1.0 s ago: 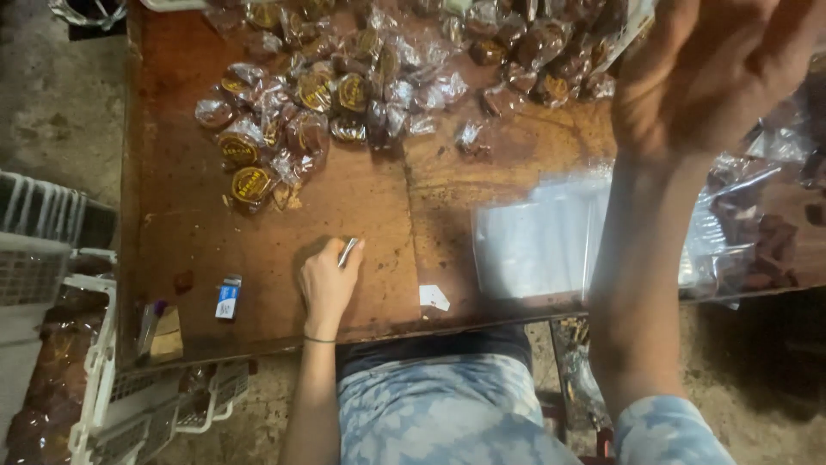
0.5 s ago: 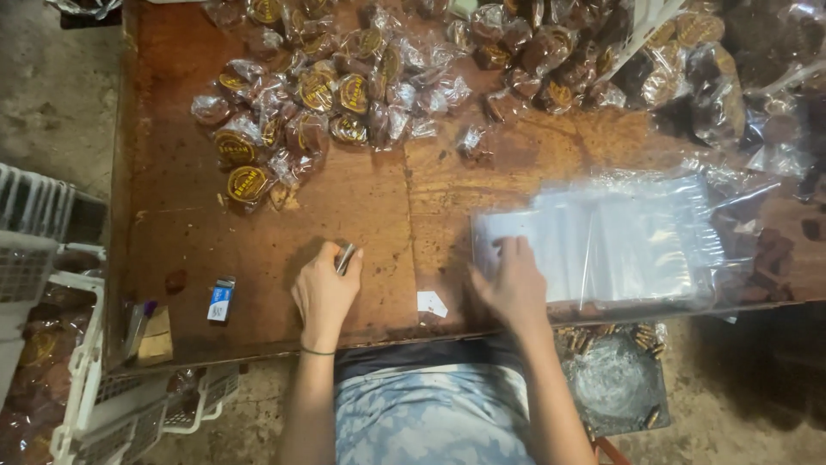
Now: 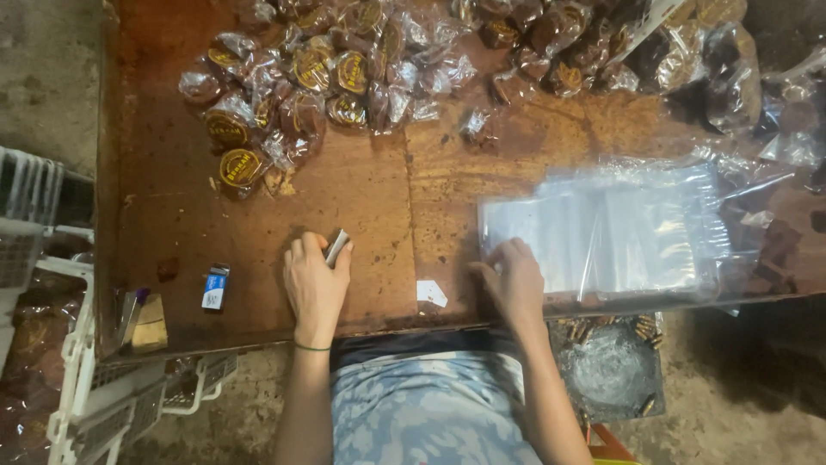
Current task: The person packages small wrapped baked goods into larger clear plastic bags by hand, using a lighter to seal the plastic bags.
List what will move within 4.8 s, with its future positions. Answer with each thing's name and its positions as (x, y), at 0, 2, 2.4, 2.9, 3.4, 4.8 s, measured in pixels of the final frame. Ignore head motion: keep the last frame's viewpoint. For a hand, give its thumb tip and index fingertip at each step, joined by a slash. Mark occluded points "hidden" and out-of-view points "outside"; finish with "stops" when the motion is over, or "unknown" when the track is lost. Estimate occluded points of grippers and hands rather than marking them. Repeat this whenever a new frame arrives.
clear plastic bag: hidden (611, 170) (479, 196) (499, 204) (488, 196) (491, 188)
wrapped round brown cake with yellow label: (240, 168) (240, 168) (240, 168) (240, 168) (172, 124) (444, 231)
left hand: (349, 249)/(324, 249) (341, 240)/(322, 243) (441, 252)/(431, 251) (305, 182)/(298, 173) (187, 145)/(183, 111) (454, 246)/(437, 220)
right hand: (482, 261)/(496, 261) (600, 217)/(582, 196) (432, 266)/(440, 262) (498, 218)/(506, 220) (459, 252)/(457, 252) (461, 231)/(458, 229)

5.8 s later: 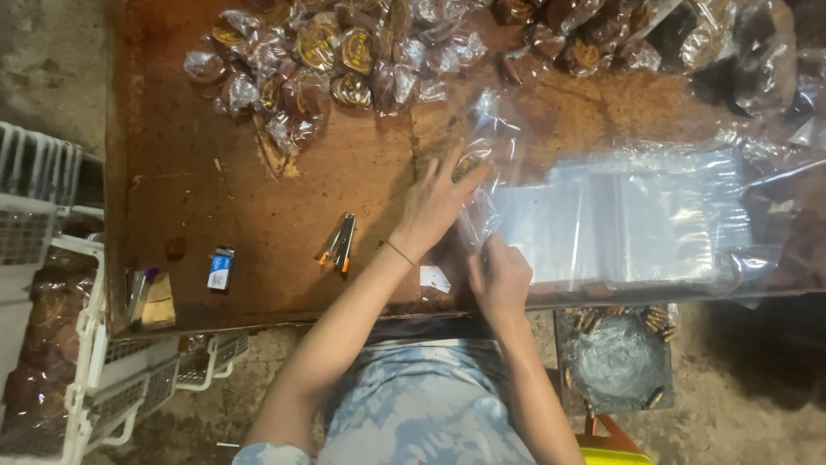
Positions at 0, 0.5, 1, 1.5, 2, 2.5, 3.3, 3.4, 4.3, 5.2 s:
clear plastic bag: (483, 168) (473, 183) (470, 184) (473, 172) (476, 184) (467, 189) (458, 181) (462, 180) (466, 168) (493, 187)
wrapped round brown cake with yellow label: (471, 165) (471, 172) (471, 172) (471, 172) (471, 172) (451, 181) (447, 176) (450, 177) (449, 170) (489, 148)
wrapped round brown cake with yellow label: (394, 88) (392, 116) (389, 153) (443, 226) (465, 221) (479, 207) (483, 190) (486, 193) (486, 182) (529, 162)
left hand: (475, 203)/(491, 173) (446, 143)/(438, 91) (397, 154)/(385, 124) (458, 242)/(438, 203) (475, 218)/(425, 171) (478, 201)/(441, 164) (462, 275)/(478, 254) (466, 264)/(484, 233) (463, 242)/(475, 235) (491, 279)/(494, 277)
right hand: (479, 258)/(486, 263) (474, 263)/(481, 269) (475, 255)/(479, 244) (462, 233)/(460, 236) (526, 183)/(501, 172) (475, 237)/(506, 221) (483, 258)/(485, 267) (479, 259)/(485, 269) (478, 252)/(488, 261) (499, 261)/(505, 273)

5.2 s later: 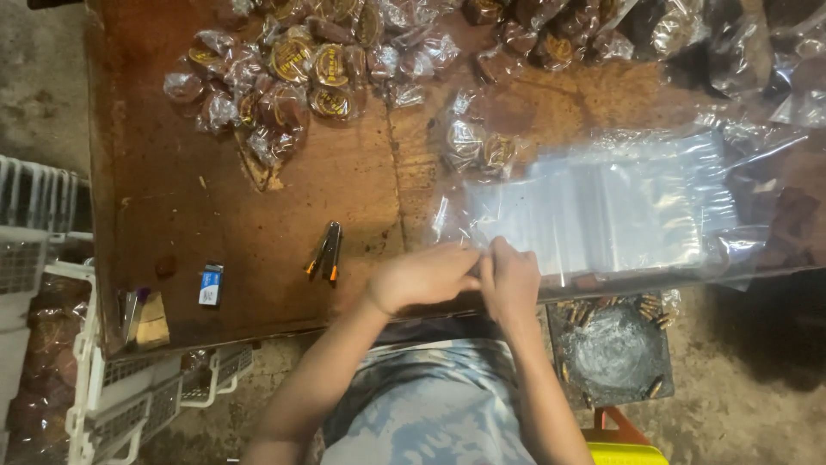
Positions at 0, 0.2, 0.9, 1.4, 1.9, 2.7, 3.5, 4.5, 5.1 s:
clear plastic bag: (471, 181) (468, 188) (469, 193) (470, 202) (465, 204) (446, 202) stops
wrapped round brown cake with yellow label: (467, 105) (467, 105) (471, 84) (448, 112) (434, 288) (443, 196) hidden hidden hidden
wrapped round brown cake with yellow label: (283, 106) (283, 106) (283, 106) (283, 106) (283, 106) (283, 106) (283, 106) (281, 103) (344, 150)
left hand: (473, 272)/(478, 271) (433, 177)/(441, 181) (482, 92)/(468, 75) (458, 118)/(449, 73) (442, 290)/(440, 255) (462, 203)/(428, 197) (448, 211)/(436, 200) (316, 112)/(284, 88) (328, 151)/(311, 126)
right hand: (483, 255)/(490, 266) (473, 267)/(481, 276) (472, 264)/(481, 274) (473, 268)/(479, 229) (452, 244)/(448, 240) (405, 285)/(401, 280) (431, 171)/(431, 137) stops

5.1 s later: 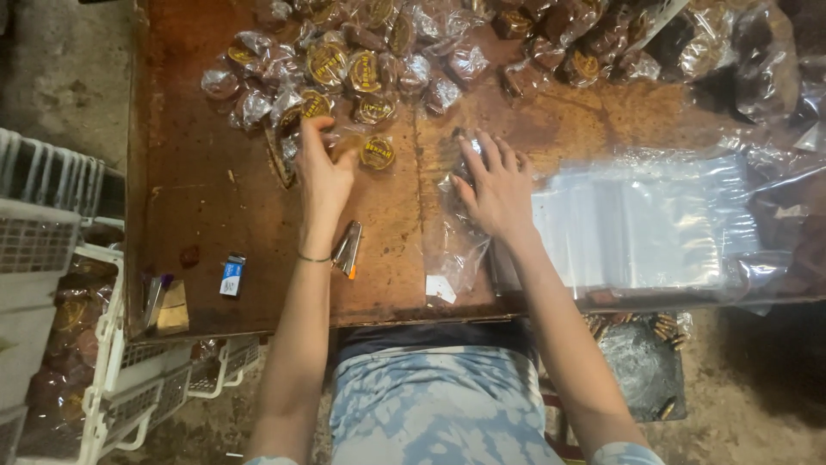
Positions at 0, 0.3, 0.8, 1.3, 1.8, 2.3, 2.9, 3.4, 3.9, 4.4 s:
clear plastic bag: (465, 213) (465, 213) (465, 213) (478, 209) (483, 205) (485, 205) (483, 214) (484, 204) (480, 193) (481, 190)
wrapped round brown cake with yellow label: (374, 152) (396, 165) (370, 194) (442, 297) (472, 252) (483, 249) (494, 240) (487, 225) hidden hidden
left hand: (358, 153)/(345, 128) (411, 179)/(395, 165) (382, 195)/(369, 178) (442, 295)/(446, 267) (463, 256)/(462, 217) (480, 249)/(475, 223) (488, 238)/(470, 242) (482, 220)/(470, 230) (468, 237)/(476, 235) (349, 114)/(326, 93)
right hand: (452, 177)/(462, 140) (453, 177)/(462, 140) (453, 207)/(466, 155) (457, 278)/(456, 269) (464, 269)/(464, 267) (471, 279)/(467, 276) (471, 290)/(468, 288) (470, 239)/(473, 227) (460, 191)/(468, 149) (460, 187)/(468, 145)

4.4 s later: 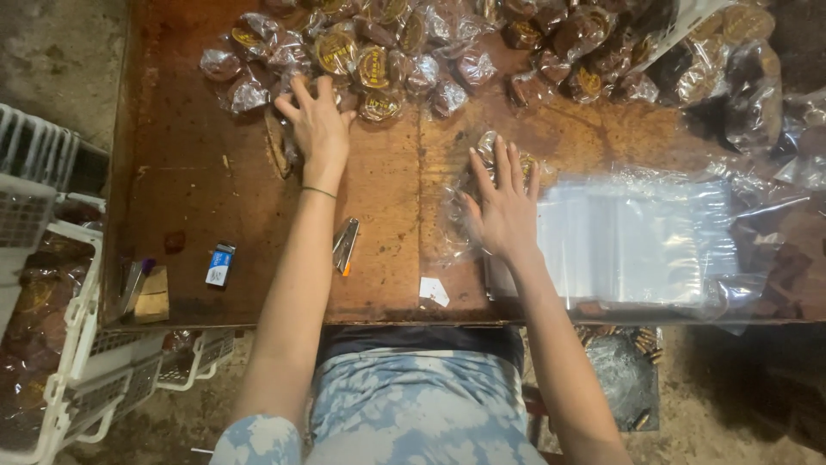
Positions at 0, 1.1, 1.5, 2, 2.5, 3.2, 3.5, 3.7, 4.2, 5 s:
wrapped round brown cake with yellow label: (323, 97) (356, 157) (358, 193) (355, 194) (345, 198) (349, 190) (364, 209) (412, 260) (454, 224) (444, 213)
wrapped round brown cake with yellow label: (378, 107) (379, 136) stops
left hand: (353, 107)/(331, 84) (372, 168)/(352, 139) (375, 204)/(360, 178) (373, 205)/(357, 177) (366, 208)/(324, 177) (369, 202)/(340, 177) (378, 227)/(363, 196) (418, 283)/(414, 234) (447, 249)/(447, 211) (453, 240)/(461, 208)
right hand: (462, 191)/(473, 149) (457, 187)/(469, 148) (459, 197)/(468, 165) (457, 207)/(465, 174) (455, 210)/(460, 178) (443, 259)/(466, 190) (467, 248)/(468, 237) (459, 230)/(463, 227) (443, 256)/(440, 255) (466, 253)/(466, 183)

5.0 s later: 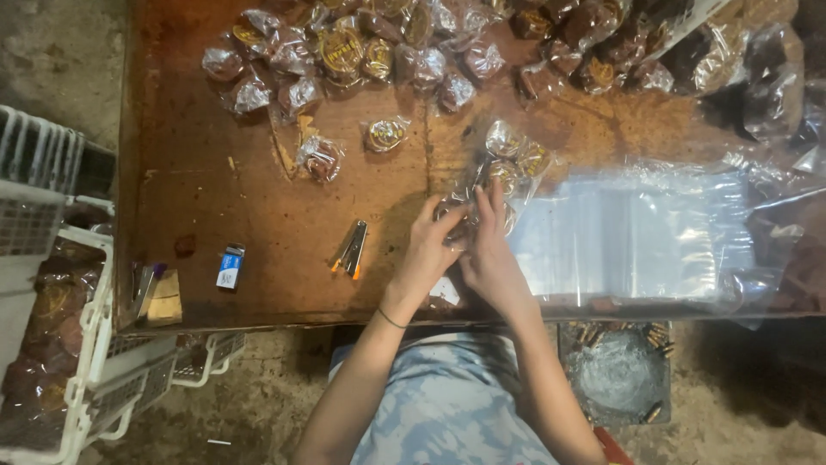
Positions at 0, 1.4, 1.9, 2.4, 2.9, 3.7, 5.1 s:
clear plastic bag: (494, 187) (487, 190) (488, 190) (490, 189) (483, 213) (459, 232) (466, 244)
left hand: (462, 243)/(469, 211) (437, 241)/(436, 263) (439, 246)/(435, 256) (445, 254)/(440, 256) (437, 258)/(421, 274) (466, 211)/(459, 209) (475, 275)/(459, 248)
right hand: (475, 256)/(475, 187) (451, 216)/(449, 209) (468, 215)/(442, 197) (473, 212)/(451, 191) (527, 264)/(510, 222) (488, 209)/(485, 195) (462, 245)/(476, 240)

